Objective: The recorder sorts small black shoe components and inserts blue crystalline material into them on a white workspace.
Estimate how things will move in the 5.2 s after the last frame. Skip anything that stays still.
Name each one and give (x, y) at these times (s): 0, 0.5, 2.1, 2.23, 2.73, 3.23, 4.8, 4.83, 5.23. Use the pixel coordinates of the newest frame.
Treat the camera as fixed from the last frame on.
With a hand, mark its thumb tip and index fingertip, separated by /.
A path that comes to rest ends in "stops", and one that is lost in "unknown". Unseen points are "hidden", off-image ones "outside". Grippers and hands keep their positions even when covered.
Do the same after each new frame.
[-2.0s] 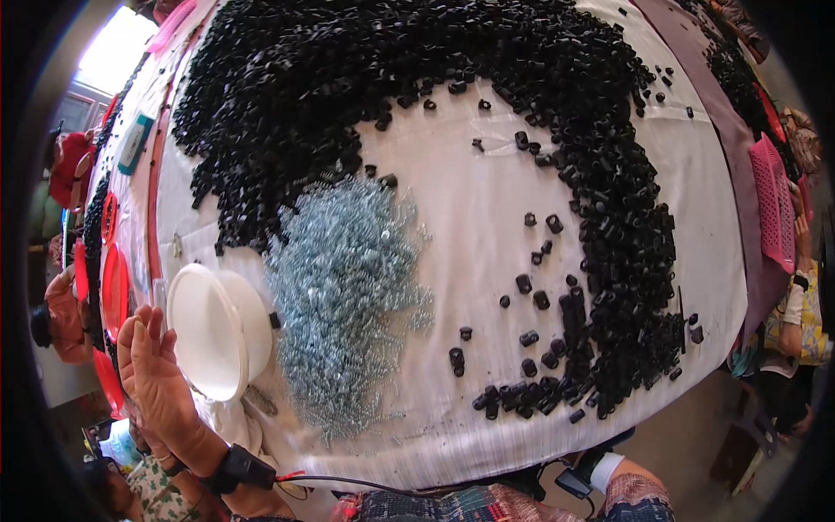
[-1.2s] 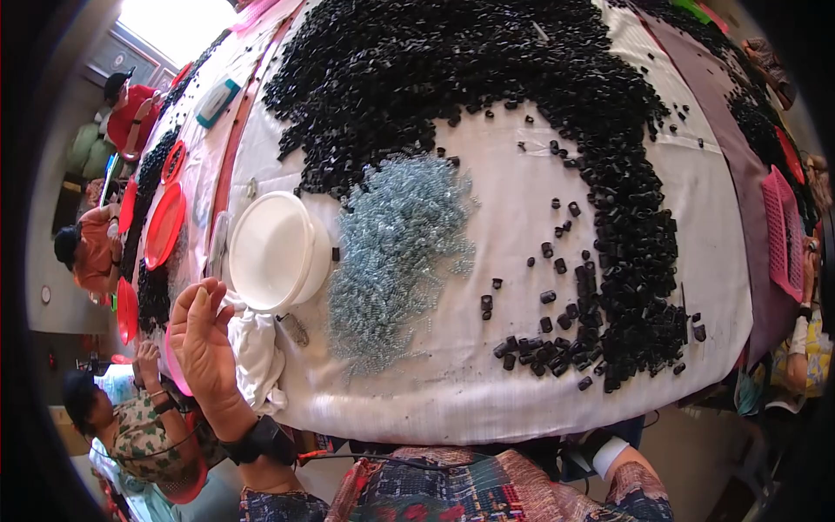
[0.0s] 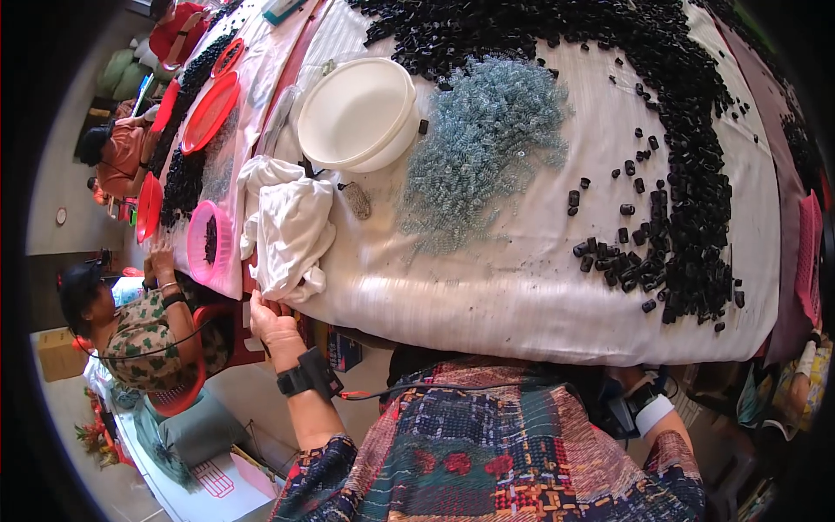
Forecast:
white plastic bowl: (356, 115) (356, 115) (356, 115) (356, 115) (356, 115) (356, 115) (385, 107) stops
left hand: (249, 289)/(259, 293) (302, 251)/(311, 249) (306, 307)/(313, 307) (297, 324)/(303, 324) (227, 245)/(222, 236) (392, 241)/(395, 228) (406, 160)/(403, 149) (404, 161)/(401, 147) (405, 168)/(402, 155)

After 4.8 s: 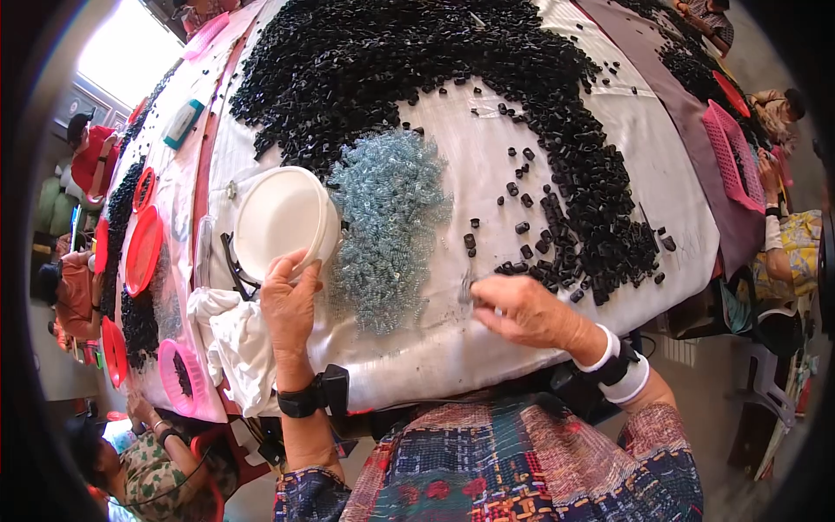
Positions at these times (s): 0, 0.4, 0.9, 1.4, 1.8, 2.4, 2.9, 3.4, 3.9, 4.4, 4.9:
small black plastic component: hidden hidden hidden hidden hidden hidden hidden hidden (464, 294) (443, 288) (456, 292)
left hand: (318, 265)/(312, 253) (319, 276)/(313, 264) (397, 296)/(402, 280) (436, 281)/(443, 266) (396, 271)/(403, 256) (424, 271)/(432, 258) (416, 292)/(424, 283) (439, 297)/(444, 289) (448, 289)/(452, 281) (439, 297)/(440, 280) (454, 301)/(456, 289)
right hand: (481, 315)/(487, 303) (430, 251)/(408, 226) (485, 285)/(465, 266) (486, 289)/(469, 273) (534, 248)/(528, 231) (534, 254)/(529, 235) (537, 240)/(528, 216) (524, 234)/(506, 215) (479, 305)/(472, 282) (518, 246)/(510, 227) (499, 277)/(493, 254)

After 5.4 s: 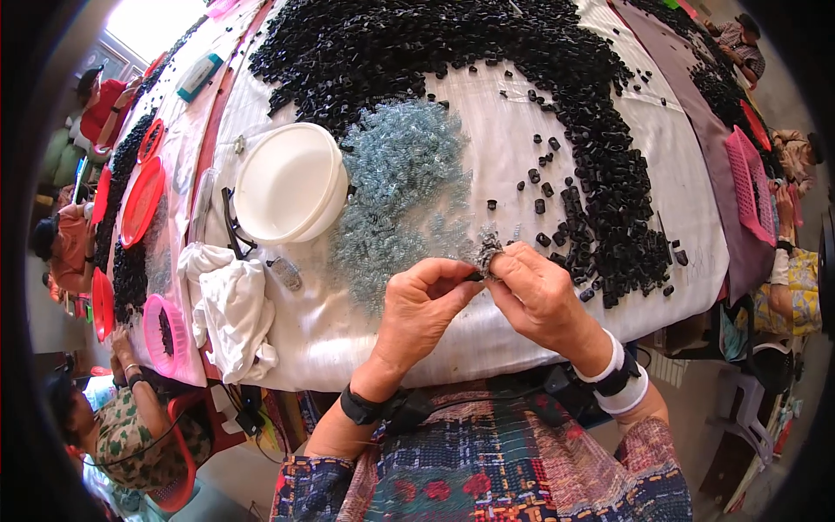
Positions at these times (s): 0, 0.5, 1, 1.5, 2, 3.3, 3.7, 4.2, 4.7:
small black plastic component: (475, 277) (479, 275) (471, 273) (464, 265) (453, 262) (476, 269) (476, 271) (474, 271) (481, 268)
left hand: (475, 288)/(471, 268) (478, 287)/(477, 268) (472, 286)/(471, 267) (462, 278)/(463, 261) (453, 275)/(453, 259) (476, 283)/(475, 267) (475, 284)/(473, 270) (474, 281)/(472, 270) (481, 276)/(480, 270)
right hand: (496, 284)/(488, 263) (498, 275)/(493, 257) (496, 274)/(488, 258) (539, 209)/(541, 186) (503, 211)/(499, 197) (495, 269)/(497, 252) (496, 273)/(497, 259) (490, 270)/(497, 258) (496, 267)/(499, 249)

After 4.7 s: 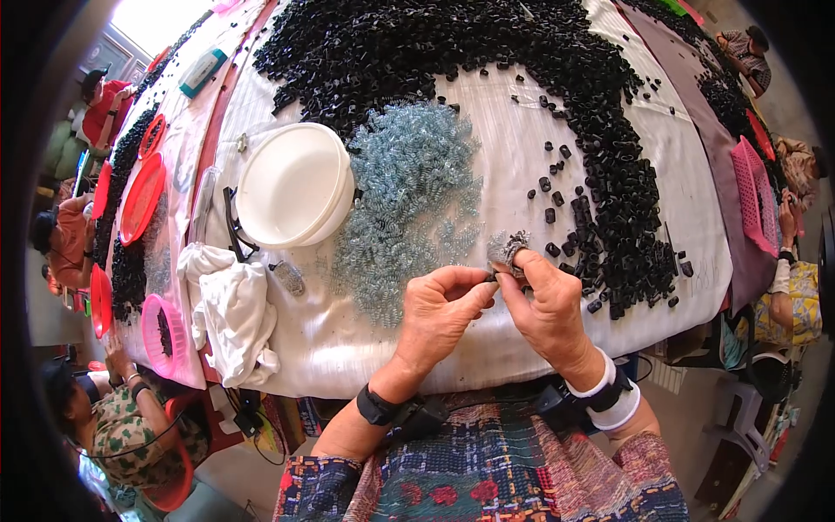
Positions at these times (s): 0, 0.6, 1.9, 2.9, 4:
small black plastic component: (491, 278) (491, 281) (496, 292) (490, 292) (313, 189)
left hand: (491, 286)/(489, 279) (488, 282)/(488, 279) (489, 288)/(489, 287) (481, 292)/(482, 288) (283, 205)/(290, 197)
right hand: (506, 277)/(510, 259) (502, 280)/(507, 250) (488, 303)/(503, 282) (481, 304)/(496, 286) (553, 223)/(552, 198)

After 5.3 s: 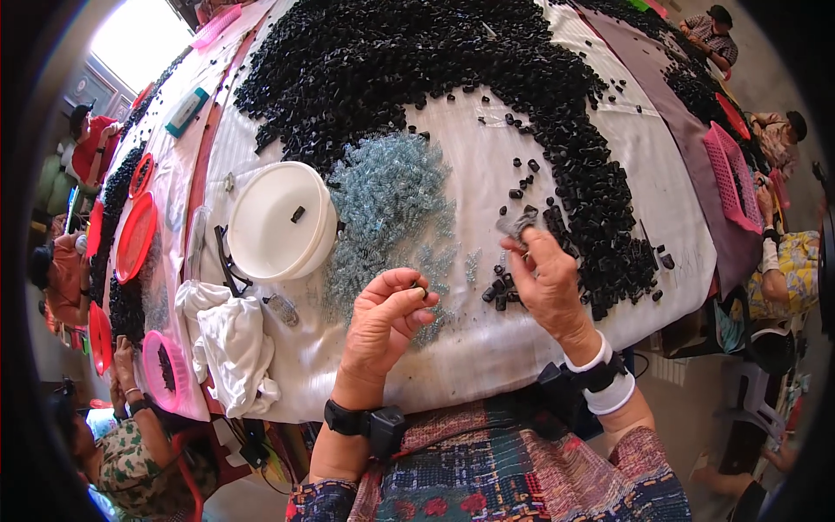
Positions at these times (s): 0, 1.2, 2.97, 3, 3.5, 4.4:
small black plastic component: (420, 288) (460, 292) (458, 290) (458, 290) (453, 292) (459, 295)
left hand: (414, 291)/(415, 274) (464, 301)/(458, 286) (457, 300)/(456, 289) (457, 300)/(456, 289) (453, 303)/(450, 290) (456, 308)/(454, 294)
right hand: (517, 253)/(514, 232) (481, 300)/(465, 273) (536, 218)/(538, 203) (535, 215)/(537, 199) (524, 231)/(519, 216) (522, 244)/(513, 229)

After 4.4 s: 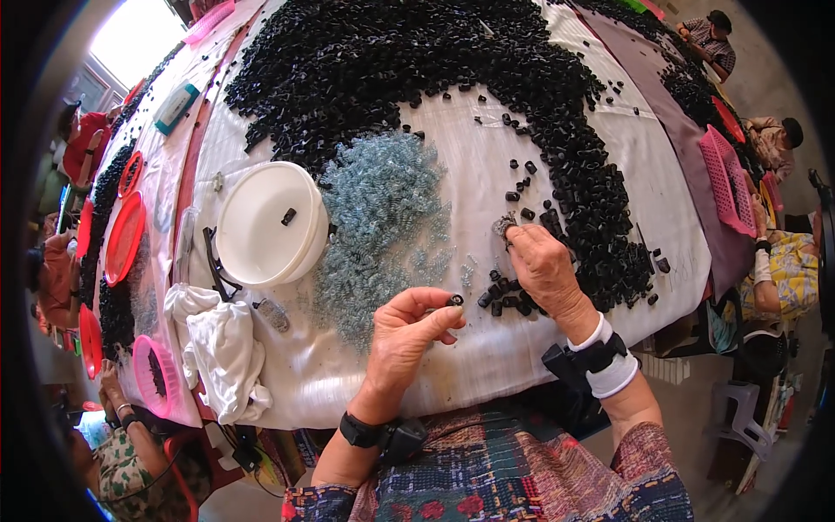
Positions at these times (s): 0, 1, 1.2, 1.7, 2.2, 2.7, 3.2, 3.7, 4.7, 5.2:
small black plastic component: (455, 300) (472, 303) (471, 304) (473, 305) (473, 308) (476, 320) (478, 319) (477, 323) (477, 318) (479, 340)
left hand: (453, 313)/(450, 299) (475, 312)/(469, 302) (473, 312)/(470, 304) (471, 311)/(469, 305) (465, 308)/(468, 305) (468, 313)/(471, 314) (472, 314)/(472, 313) (469, 317)/(473, 318) (454, 303)/(467, 306) (474, 334)/(476, 338)
right hand: (519, 247)/(510, 232) (492, 300)/(495, 283) (491, 301)/(497, 290) (490, 307)/(489, 296) (472, 327)/(484, 291) (473, 330)/(483, 304) (478, 326)/(490, 306) (478, 329)/(490, 312) (475, 324)/(493, 314) (478, 346)/(491, 330)

